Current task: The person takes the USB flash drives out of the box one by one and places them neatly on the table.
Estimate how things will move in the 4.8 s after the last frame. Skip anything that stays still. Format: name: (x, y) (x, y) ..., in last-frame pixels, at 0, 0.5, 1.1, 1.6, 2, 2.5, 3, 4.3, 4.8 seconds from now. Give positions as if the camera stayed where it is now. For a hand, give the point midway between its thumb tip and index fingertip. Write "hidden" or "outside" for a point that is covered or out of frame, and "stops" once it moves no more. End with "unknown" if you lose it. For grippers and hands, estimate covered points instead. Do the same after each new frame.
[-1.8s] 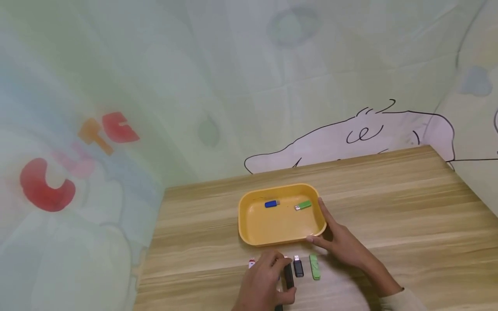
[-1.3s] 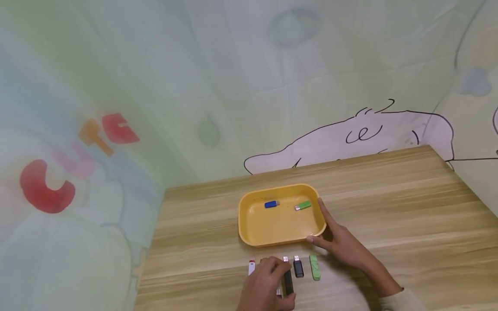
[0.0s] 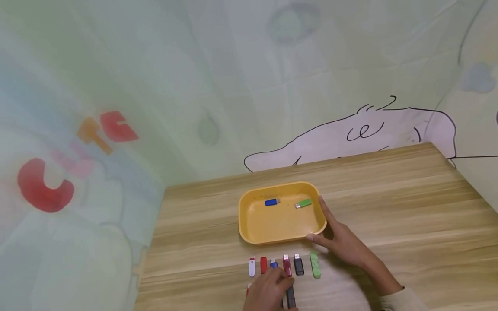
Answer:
left hand: (288, 294) (288, 296) (288, 296) (287, 295) (285, 287) (278, 257) (275, 235) (264, 201) (263, 198)

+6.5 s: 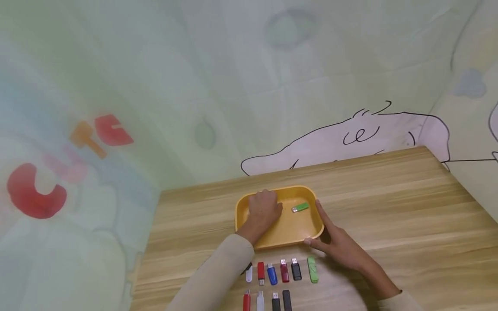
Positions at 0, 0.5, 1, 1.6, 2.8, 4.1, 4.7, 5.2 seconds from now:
blue USB flash drive: hidden hidden (275, 210) (272, 212) (283, 219) (293, 245) (296, 254) (297, 262)
left hand: (266, 205) (267, 208) (266, 211) (263, 213) (275, 217) (287, 242) (288, 252) (289, 260)

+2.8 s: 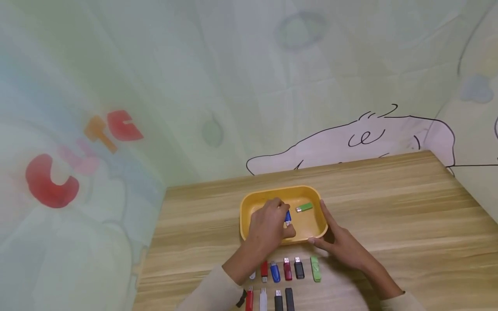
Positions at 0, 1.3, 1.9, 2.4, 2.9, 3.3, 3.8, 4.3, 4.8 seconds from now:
blue USB flash drive: (288, 218) (298, 243) (301, 252) (302, 260) (301, 268) (301, 275) (302, 286) (305, 297) (305, 298)
left hand: (280, 216) (292, 241) (293, 250) (294, 258) (295, 268) (295, 274) (297, 286) (301, 297) (300, 299)

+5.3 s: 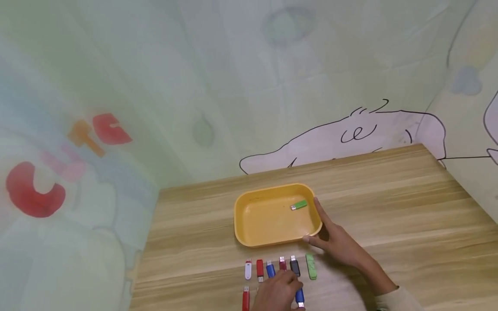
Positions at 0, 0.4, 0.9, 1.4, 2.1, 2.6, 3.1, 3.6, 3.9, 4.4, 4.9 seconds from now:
left hand: (296, 296) (297, 296) (293, 284) (287, 260) (283, 236) (282, 219) (285, 208) (286, 206) (285, 205) (286, 205) (288, 209)

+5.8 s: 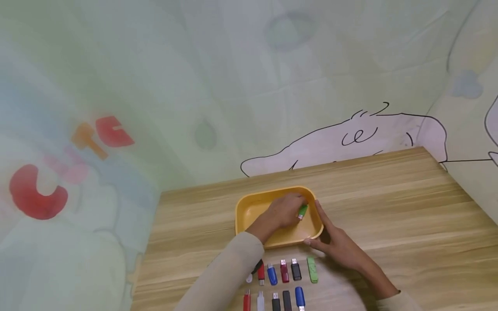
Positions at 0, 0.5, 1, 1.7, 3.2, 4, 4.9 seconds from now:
green USB flash drive with silver plug: (303, 212) (303, 212) (299, 215) (298, 217) (309, 253) (313, 273) (317, 289)
left hand: (294, 210) (296, 212) (292, 214) (293, 217) (304, 252) (307, 272) (312, 288)

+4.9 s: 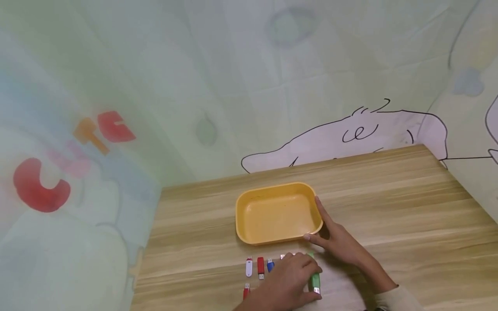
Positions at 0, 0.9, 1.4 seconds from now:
green USB flash drive with silver plug: (316, 283) (317, 296) (318, 298)
left hand: (311, 282) (312, 296) (313, 299)

